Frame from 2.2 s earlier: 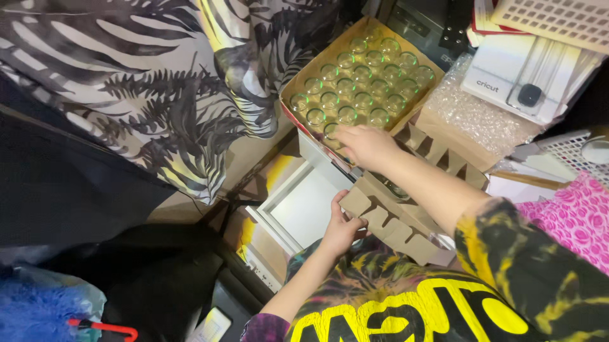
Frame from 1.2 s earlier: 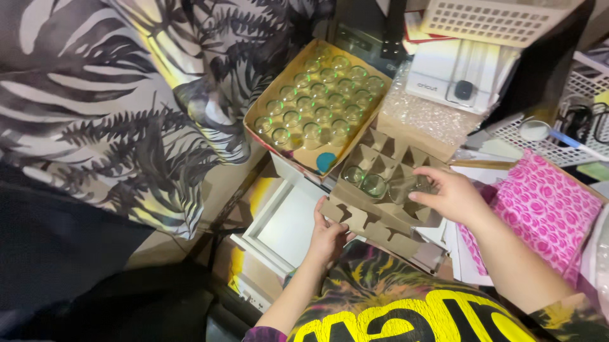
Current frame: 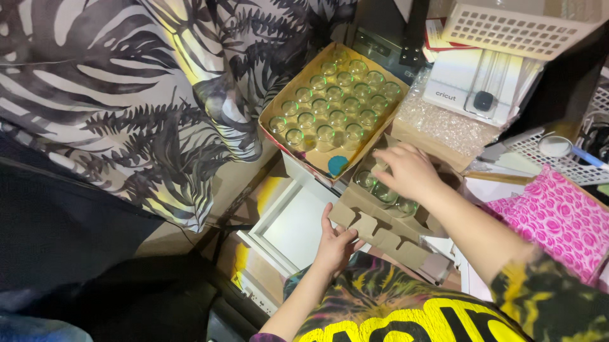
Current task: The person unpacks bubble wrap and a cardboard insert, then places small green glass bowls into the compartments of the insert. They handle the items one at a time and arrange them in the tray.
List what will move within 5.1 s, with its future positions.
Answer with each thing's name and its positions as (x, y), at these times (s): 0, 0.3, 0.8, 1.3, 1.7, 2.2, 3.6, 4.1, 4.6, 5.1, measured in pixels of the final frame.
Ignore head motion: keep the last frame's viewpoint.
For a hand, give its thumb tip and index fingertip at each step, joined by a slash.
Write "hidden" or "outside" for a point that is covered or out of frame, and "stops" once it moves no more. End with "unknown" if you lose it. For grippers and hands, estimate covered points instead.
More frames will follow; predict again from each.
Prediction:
small green glass: (353, 134) (351, 138) (400, 155) (435, 212) (427, 217) hidden hidden hidden hidden hidden
slotted cardboard insert: (383, 228) (379, 230) (379, 231) (381, 226) (383, 227) (397, 207) (412, 204) (407, 204) (407, 205) (410, 199)
left hand: (354, 238)/(330, 215) (350, 244)/(330, 216) (351, 242)/(333, 215) (351, 237)/(332, 214) (351, 237)/(330, 212) (363, 237)/(343, 201) (388, 195)/(391, 191) (384, 211)/(383, 196) (389, 205)/(384, 195) (390, 201)/(396, 185)
right hand: (375, 177)/(376, 160) (360, 151)/(343, 133) (408, 160)/(418, 149) (433, 231)/(443, 227) (420, 237)/(424, 231) (431, 244)/(435, 224) (417, 233)/(426, 217) (417, 227)/(421, 215) (417, 225)/(419, 214) (420, 219)/(422, 205)

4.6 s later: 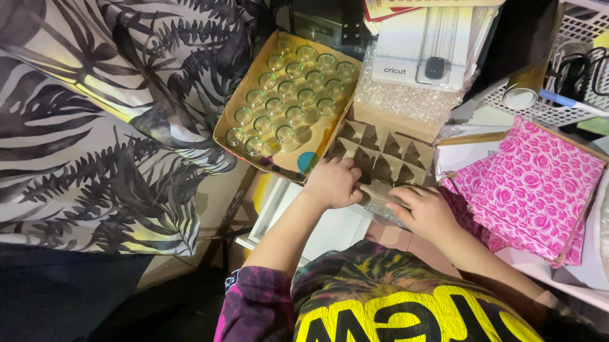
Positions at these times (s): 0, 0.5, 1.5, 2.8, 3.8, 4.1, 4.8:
slotted cardboard insert: (377, 192) (379, 184) (392, 186) (394, 176) (372, 174) (374, 174) (352, 185)
left hand: (359, 196)/(353, 186) (359, 190)/(364, 172) (393, 199)/(390, 185) (394, 192)/(387, 181) (359, 209)/(362, 179) (361, 200)/(362, 184) (350, 214)/(354, 198)
right hand: (390, 210)/(391, 198) (393, 203)/(393, 188) (410, 214)/(415, 193) (405, 198)/(408, 195) (378, 219)/(375, 196) (382, 221)/(374, 190) (372, 228)/(369, 192)

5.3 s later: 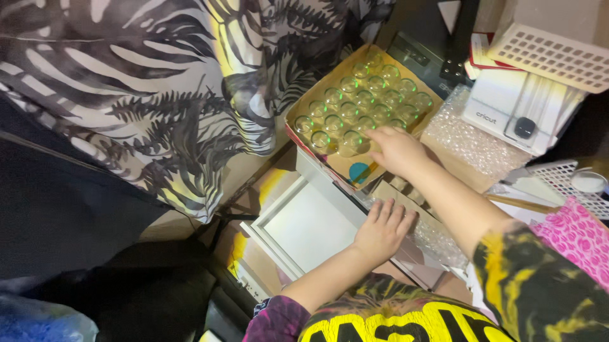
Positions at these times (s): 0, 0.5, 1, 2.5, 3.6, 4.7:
small green glass: (352, 143) (383, 145) (407, 178) (394, 186) stops
small green glass: (396, 126) (396, 126) (396, 126) (405, 141) (406, 202) (412, 202)
small green glass: (366, 125) (366, 125) (366, 125) (366, 125) (366, 125) (438, 170)
bubble-wrapped cardboard box: (426, 201) (423, 200) (437, 208) (421, 214) (425, 213) (423, 209)
left hand: (405, 231)/(414, 216) (402, 232)/(409, 219) (402, 253)/(409, 223) (401, 243)/(379, 238) (420, 236)/(393, 234) (406, 248)/(383, 239)
right hand: (371, 159)/(368, 137) (368, 163)/(388, 140) (401, 192)/(408, 173) (403, 156)/(407, 133) (413, 217)/(413, 211) (439, 179)/(438, 153)

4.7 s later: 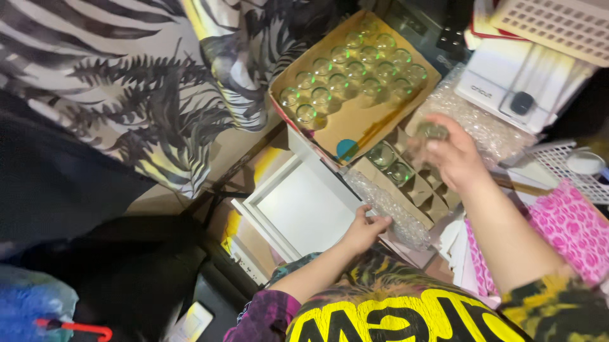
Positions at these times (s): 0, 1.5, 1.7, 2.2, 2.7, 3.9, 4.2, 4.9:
small green glass: (425, 139) (418, 191) stops
small green glass: (371, 88) (371, 89) (369, 96) (442, 174) (447, 213) (437, 209) stops
small green glass: (305, 114) (305, 114) (305, 114) (305, 114) (305, 114) (305, 114) (310, 116) (471, 174)
left hand: (392, 222)/(371, 213) (366, 242)/(359, 221) (353, 239)/(346, 220) (379, 227)/(356, 204) (404, 218)/(369, 209) (392, 211)/(366, 208) (378, 220)/(362, 209) (369, 219)/(359, 210)
right hand: (425, 147)/(426, 120) (374, 104)/(373, 76) (364, 112)/(364, 94) (446, 182)/(466, 164) (438, 225)/(457, 209) (400, 171)/(404, 157) (329, 133)/(316, 111) (483, 180)/(491, 150)

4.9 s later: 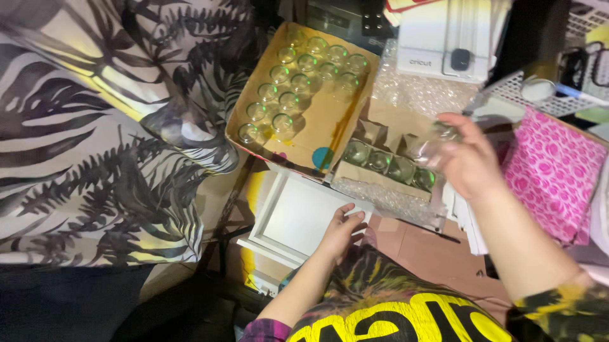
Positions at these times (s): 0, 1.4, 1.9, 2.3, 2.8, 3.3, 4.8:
small green glass: (436, 144) (460, 166) (444, 182) (429, 197) stops
small green glass: (346, 84) (346, 84) (346, 84) (336, 93) (368, 107) (419, 151) (398, 171)
bubble-wrapped cardboard box: (392, 163) (390, 166) (386, 166) (388, 162) (390, 168) (392, 174) (385, 183)
left hand: (364, 219)/(353, 211) (374, 204)/(356, 209) (373, 201)/(356, 207) (374, 203)/(356, 207) (387, 202)/(362, 205) (391, 210)/(368, 213) (379, 214)/(354, 216)
right hand: (448, 149)/(444, 118) (443, 183)/(443, 139) (414, 175)/(407, 158) (344, 112)/(333, 90) (367, 123)/(363, 100) (435, 174)/(435, 147) (367, 158)/(360, 156)

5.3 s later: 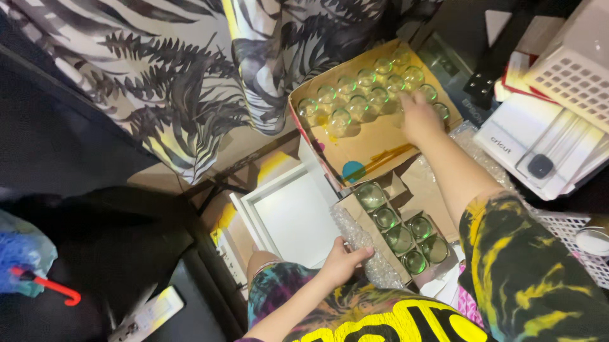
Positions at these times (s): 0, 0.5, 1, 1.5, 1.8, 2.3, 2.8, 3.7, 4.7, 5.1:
small green glass: (405, 101) (430, 149) (451, 192) (421, 203) (401, 212) (394, 216) stops
small green glass: (439, 112) (439, 112) (439, 112) (439, 112) (439, 112) (439, 112) (428, 120) (397, 189) (383, 197) (378, 194)
bubble-wrapped cardboard box: (397, 228) (396, 231) (394, 233) (392, 236) (391, 235) (390, 234) (385, 236) (389, 236) (386, 242) (385, 236)
left hand: (373, 253)/(349, 243) (370, 256)/(352, 246) (364, 257)/(348, 247) (364, 262)/(346, 251) (366, 259)/(348, 249) (362, 261)/(343, 251) (364, 264)/(341, 250) (364, 265)/(346, 256) (365, 272)/(344, 263) (366, 270)/(346, 264)
right hand: (412, 126)/(400, 100) (413, 169)/(427, 141) (454, 209)/(464, 181) (419, 221)/(435, 187) (399, 226)/(399, 202) (401, 173)/(406, 163) (424, 130)/(438, 103) (400, 207)/(410, 181) (380, 214)/(383, 191) (431, 190)/(444, 175)

